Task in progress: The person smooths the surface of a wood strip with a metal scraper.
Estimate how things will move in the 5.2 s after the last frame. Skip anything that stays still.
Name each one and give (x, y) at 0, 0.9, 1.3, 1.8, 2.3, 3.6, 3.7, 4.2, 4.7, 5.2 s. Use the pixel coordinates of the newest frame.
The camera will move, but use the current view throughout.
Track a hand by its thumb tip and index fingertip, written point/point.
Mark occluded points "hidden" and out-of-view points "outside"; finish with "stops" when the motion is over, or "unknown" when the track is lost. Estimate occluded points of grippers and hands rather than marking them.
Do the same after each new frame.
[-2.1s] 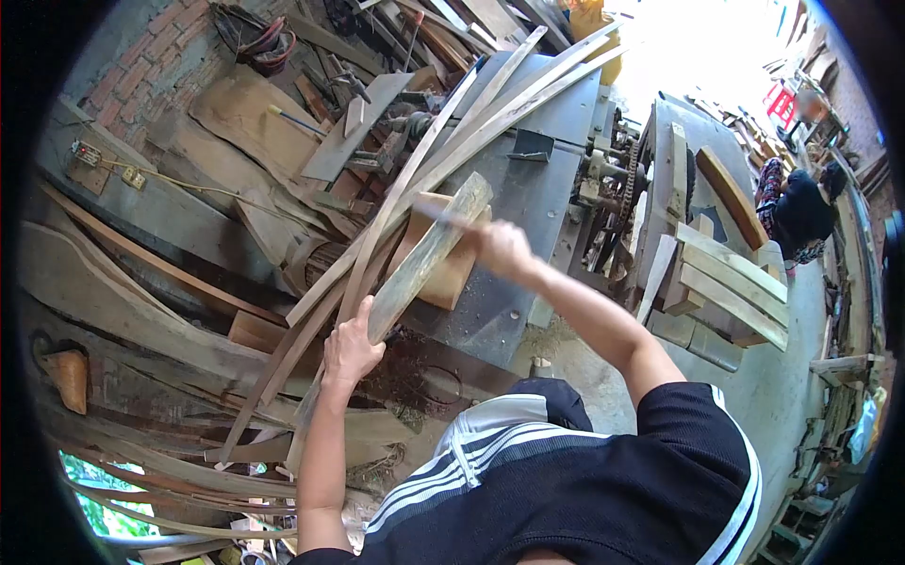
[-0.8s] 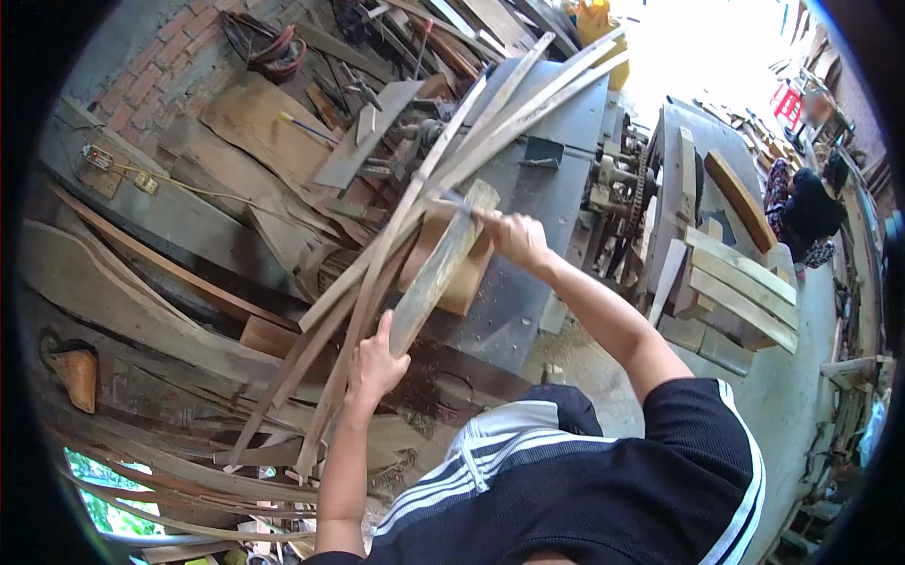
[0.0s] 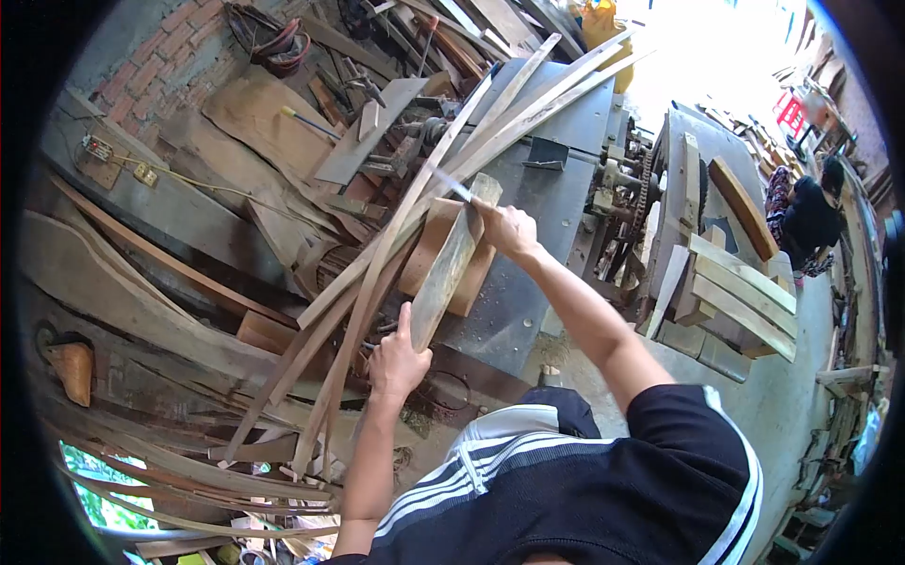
long metal scraper: (460, 191) (463, 204) (459, 214) (440, 248) (465, 182) (457, 205) (465, 218) (504, 168) (444, 209) (470, 178)
left hand: (425, 356)/(403, 305) (419, 356)/(400, 304) (417, 360)/(397, 311) (410, 360)/(395, 313) stops
right hand: (485, 215)/(473, 200) (485, 220)/(469, 203) (491, 234)/(473, 210) (482, 259)/(451, 241) (499, 208)/(486, 193) (485, 227)/(466, 207) (496, 229)/(477, 212) (526, 196)/(517, 179) (483, 231)/(468, 218) (500, 210)/(489, 192)

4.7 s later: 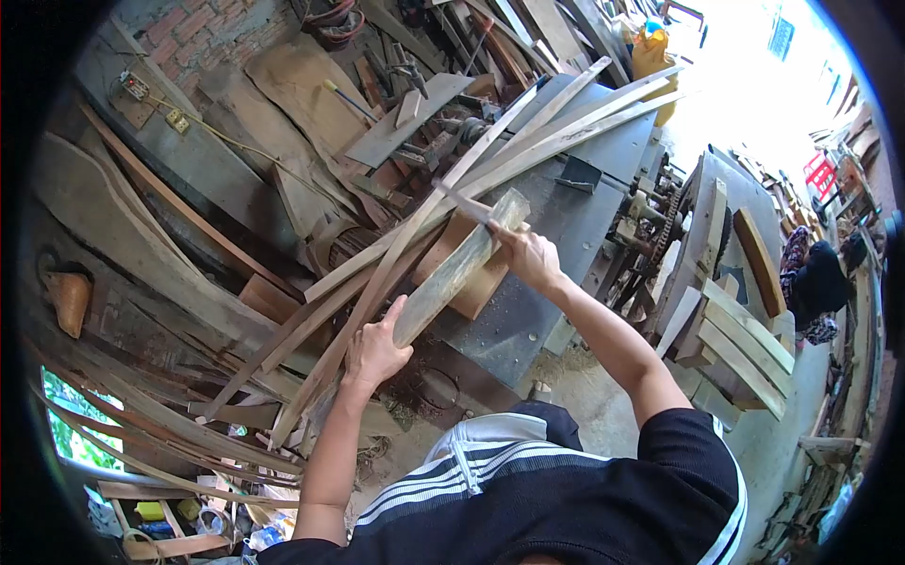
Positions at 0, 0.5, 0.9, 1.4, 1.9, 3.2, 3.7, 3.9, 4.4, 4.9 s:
long metal scraper: (472, 210) (503, 184) (503, 183) (512, 195) (495, 210) (493, 202) (521, 208) (539, 205) (474, 214) (504, 198)
left hand: (406, 346)/(401, 293) (409, 351)/(402, 299) (411, 348)/(404, 296) (400, 359)/(393, 307) (404, 352)/(398, 298) (403, 360)/(404, 319) (403, 363)/(407, 323) (404, 373)/(408, 334) (431, 344)/(422, 305) (433, 341)/(424, 301)
right hand: (507, 239)/(494, 223) (526, 221)/(518, 202) (524, 214)/(518, 201) (536, 231)/(530, 217) (517, 230)/(506, 213) (523, 230)/(506, 208) (540, 235)/(530, 220) (553, 243)/(551, 224) (509, 255)/(492, 229) (529, 233)/(521, 212)

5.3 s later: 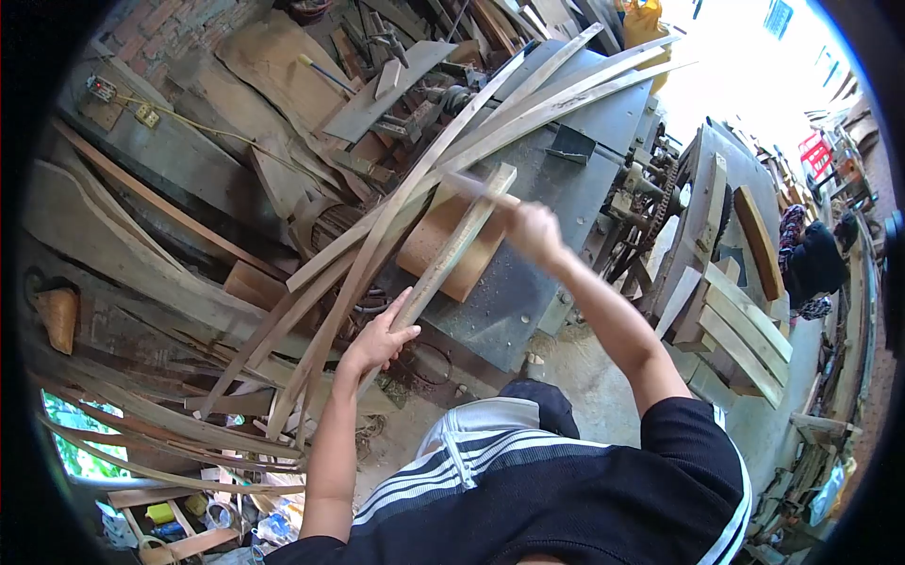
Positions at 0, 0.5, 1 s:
long metal scraper: (482, 191) (447, 183) (472, 183)
right hand: (511, 217)/(495, 201) (472, 207)/(468, 197) (488, 222)/(485, 198)

